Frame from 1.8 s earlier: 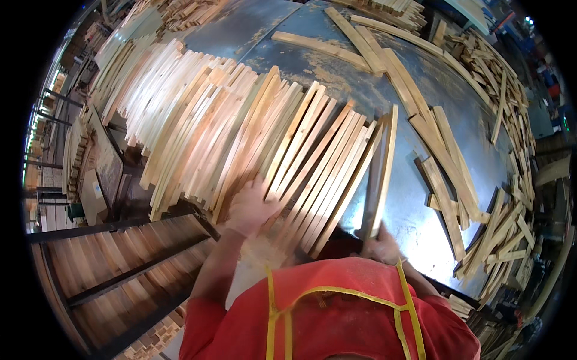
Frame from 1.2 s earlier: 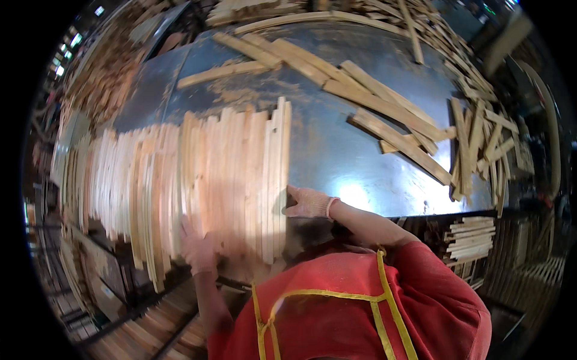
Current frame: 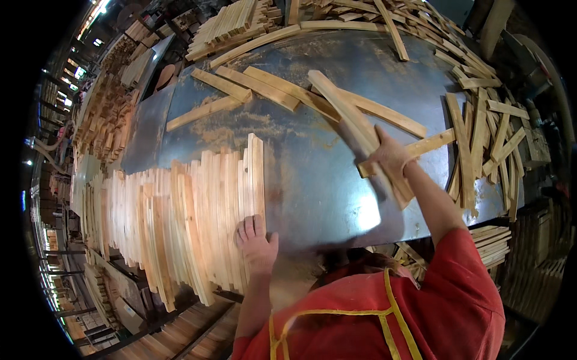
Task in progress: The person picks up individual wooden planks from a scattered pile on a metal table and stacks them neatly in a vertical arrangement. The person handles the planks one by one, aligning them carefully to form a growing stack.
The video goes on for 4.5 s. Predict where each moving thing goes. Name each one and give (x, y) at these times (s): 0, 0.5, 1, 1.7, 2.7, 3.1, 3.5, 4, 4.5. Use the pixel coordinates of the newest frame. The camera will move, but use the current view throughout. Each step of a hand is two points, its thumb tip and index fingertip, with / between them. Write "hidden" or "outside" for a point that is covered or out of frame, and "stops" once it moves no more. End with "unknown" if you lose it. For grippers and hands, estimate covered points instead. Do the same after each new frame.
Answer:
bunch of wooden planks: (362, 137) (273, 216) (272, 203) (272, 203) hidden hidden hidden hidden hidden
pair of tan wooden planks: (462, 148) (462, 148) (464, 148) (290, 193) hidden hidden hidden hidden hidden
pair of yellowish wooden planks: (281, 91) (281, 91) (281, 91) (281, 91) (256, 82) (311, 131) (306, 201) (291, 197) (291, 197)
light wooden plank: (207, 110) (207, 110) (207, 110) (207, 110) (207, 110) (207, 110) (207, 110) (207, 110) (227, 103)
tan wooden plank: (221, 85) (221, 85) (221, 85) (221, 85) (221, 85) (221, 85) (221, 85) (223, 83) (232, 94)
left hand: (273, 235)/(255, 217) (276, 226)/(260, 206) (270, 232)/(253, 212) (299, 218)/(276, 197) (294, 221)/(286, 202) (303, 216)/(289, 195) (279, 194)/(267, 183) (276, 203)/(260, 190) (275, 210)/(259, 198)
right hand: (372, 160)/(377, 123) (289, 263)/(285, 247) (456, 177)/(471, 166) (296, 249)/(303, 230) (287, 103)/(286, 90) (346, 163)/(337, 147) (332, 249)/(328, 248) (260, 106)/(259, 87) (264, 112)/(263, 95)

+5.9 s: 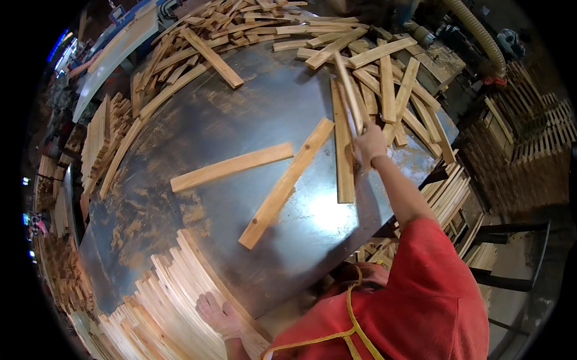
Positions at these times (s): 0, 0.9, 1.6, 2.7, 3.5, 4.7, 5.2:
narrow wooden planks: (350, 97) (227, 267) (232, 285) hidden hidden hidden hidden
knotted wooden plank: (287, 183) (287, 183) (248, 163) hidden hidden hidden hidden
broad wooden plank: (122, 155) (122, 155) (122, 155) (124, 170) (161, 198) (209, 235) (249, 275)
long wooden plank: hidden hidden hidden (118, 149) (118, 149) (184, 183) (261, 267)
yellowish wooden plank: (176, 87) (176, 87) (176, 87) (176, 87) (234, 111) (204, 169) (266, 235)
left hand: (224, 304)/(208, 295) (250, 284)/(223, 274) (248, 298)/(227, 289) (116, 150)/(114, 139) (148, 225)/(138, 204) (224, 264)/(194, 259) (257, 314)/(234, 319)
right hand: (357, 139)/(363, 129) (271, 330)/(264, 316) (257, 176)/(243, 156) (279, 168)/(277, 145) (247, 148)/(242, 127) (243, 194)/(230, 176) (304, 284)/(283, 251)

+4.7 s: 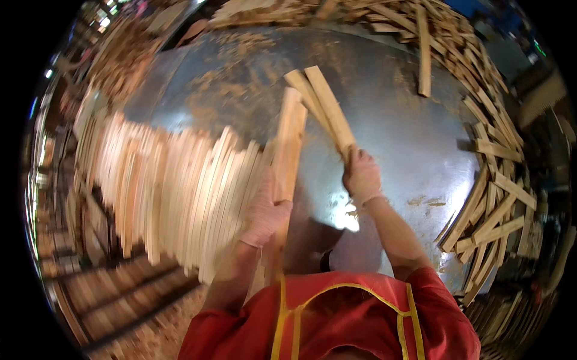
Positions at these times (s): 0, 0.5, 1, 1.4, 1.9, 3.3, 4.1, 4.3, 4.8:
broad wooden plank: (287, 162) (274, 225) hidden hidden hidden hidden hidden hidden hidden
long wooden plank: (320, 112) (306, 232) hidden hidden hidden hidden hidden hidden hidden
yellowish wooden plank: (332, 112) (321, 209) hidden hidden hidden hidden hidden hidden hidden
slim wooden plank: hidden hidden hidden hidden hidden (495, 253) (505, 233) (492, 255) (402, 293)
brownish wooden plank: hidden hidden hidden hidden hidden (496, 240) (496, 240) (496, 240) (403, 226)
bundle of aligned planks: hidden hidden (275, 220) (295, 213) (296, 202) (257, 223) (265, 227) stops
left hand: (287, 204)/(265, 172) (258, 254)/(237, 239) (250, 275)/(254, 272) (238, 234)/(236, 232) (272, 210)/(251, 193) (292, 273)/(284, 247) (370, 280)/(380, 255) (389, 282)/(390, 255) (331, 284)/(336, 266)
right hand: (349, 170)/(356, 149) (312, 270)/(325, 234) (327, 210)/(334, 193) (328, 206)/(334, 193) (344, 198)/(345, 189) (293, 262)/(305, 231) (466, 244)/(480, 245) (447, 266)/(462, 256) (374, 286)/(386, 252)

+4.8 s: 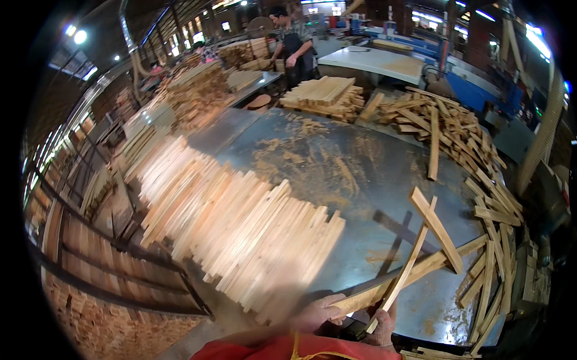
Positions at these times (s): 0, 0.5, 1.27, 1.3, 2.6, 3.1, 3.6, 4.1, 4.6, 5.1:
slim wooden plank: (404, 265) (341, 276) (357, 245) (355, 245) hidden hidden hidden hidden hidden hidden
brownish wooden plank: (406, 274) (371, 264) (363, 255) (361, 254) hidden hidden hidden hidden hidden hidden
flat wooden plank: (437, 229) (437, 229) (405, 261) (405, 260) hidden hidden hidden hidden hidden hidden
golden wooden plank: hidden (455, 252) (455, 252) (455, 252) (446, 261) (412, 261) (369, 259) (333, 270) hidden hidden
small bunch of wooden planks: hidden hidden hidden hidden (475, 229) (449, 233) (408, 244) (342, 273) hidden hidden
pale wooden plank: hidden hidden hidden hidden hidden hidden (436, 332) (442, 336) (475, 251) (471, 244)
left hand: (340, 311)/(346, 301) (311, 334)/(313, 315) (340, 300)/(327, 274) (338, 299)/(323, 275) (349, 305)/(353, 280) (370, 300)/(375, 277) (349, 307)/(348, 296) (327, 311)/(328, 289) (330, 280)/(328, 260) (330, 285)/(325, 264)
right hand: (380, 310)/(391, 287) (324, 310)/(332, 300) (416, 277)/(418, 256) (415, 279)/(418, 258) (414, 292)/(430, 286) (455, 239)/(454, 221) (401, 237)/(404, 235) (396, 330)/(402, 316) (469, 258)/(475, 251) (461, 259)/(465, 238)

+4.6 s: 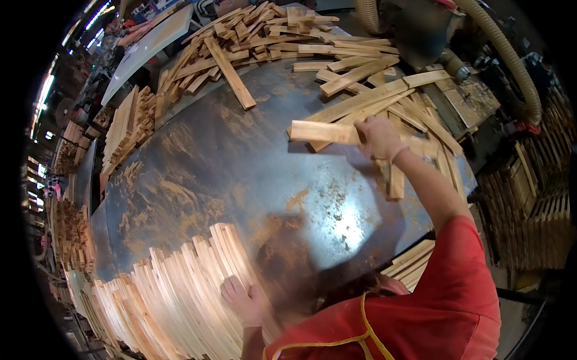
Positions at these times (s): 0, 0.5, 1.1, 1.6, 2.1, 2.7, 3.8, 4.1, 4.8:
pale wooden plank: (361, 137) (352, 129) (287, 237) (255, 269) hidden hidden hidden hidden hidden
thick wooden plank: hidden hidden hidden (279, 185) (250, 106) hidden hidden hidden hidden
pair of long wooden planks: hidden hidden (332, 127) (332, 127) (332, 127) (332, 127) (293, 210) (277, 280) (282, 241)
bundle of aligned planks: hidden hidden hidden hidden hidden (238, 281) (238, 281) (256, 302) (264, 275)
left hand: (253, 288)/(233, 277) (259, 290)/(236, 281) (262, 282)/(244, 273) (270, 289)/(253, 276) (272, 291)/(256, 276) (277, 289)/(254, 279) (276, 286)/(253, 276) (253, 328)/(237, 329) (243, 300)/(236, 302)
right hand: (361, 146)/(362, 133) (357, 149)/(342, 123) (278, 240)/(287, 223) (284, 210)/(279, 200) (259, 136)/(259, 128) (280, 227)/(282, 217) (299, 208)/(299, 199) (286, 281)/(292, 266) (274, 228)/(273, 216)

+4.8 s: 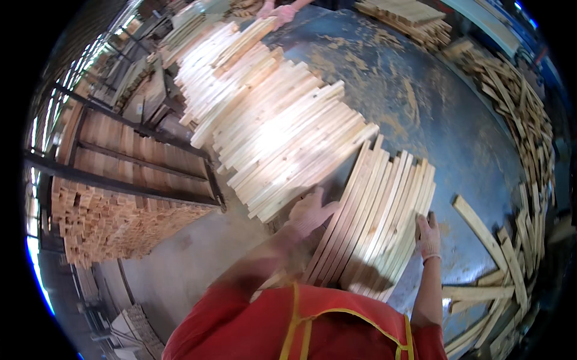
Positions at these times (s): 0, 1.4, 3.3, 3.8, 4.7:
pair of long wooden planks: (415, 229) (391, 239) hidden hidden hidden
bundle of aligned planks: (374, 220) (363, 211) (346, 196) stops
pinkish wooden plank: hidden hidden hidden (285, 136) (270, 138)
left hand: (338, 206)/(322, 194) (317, 190)/(327, 178) (228, 129)/(225, 118) (237, 178)/(249, 177) (226, 181)/(231, 183)
right hand: (419, 217)/(422, 209) (380, 262)/(391, 247) (361, 251)/(372, 243) (373, 236)/(393, 225) (344, 198)/(375, 181)

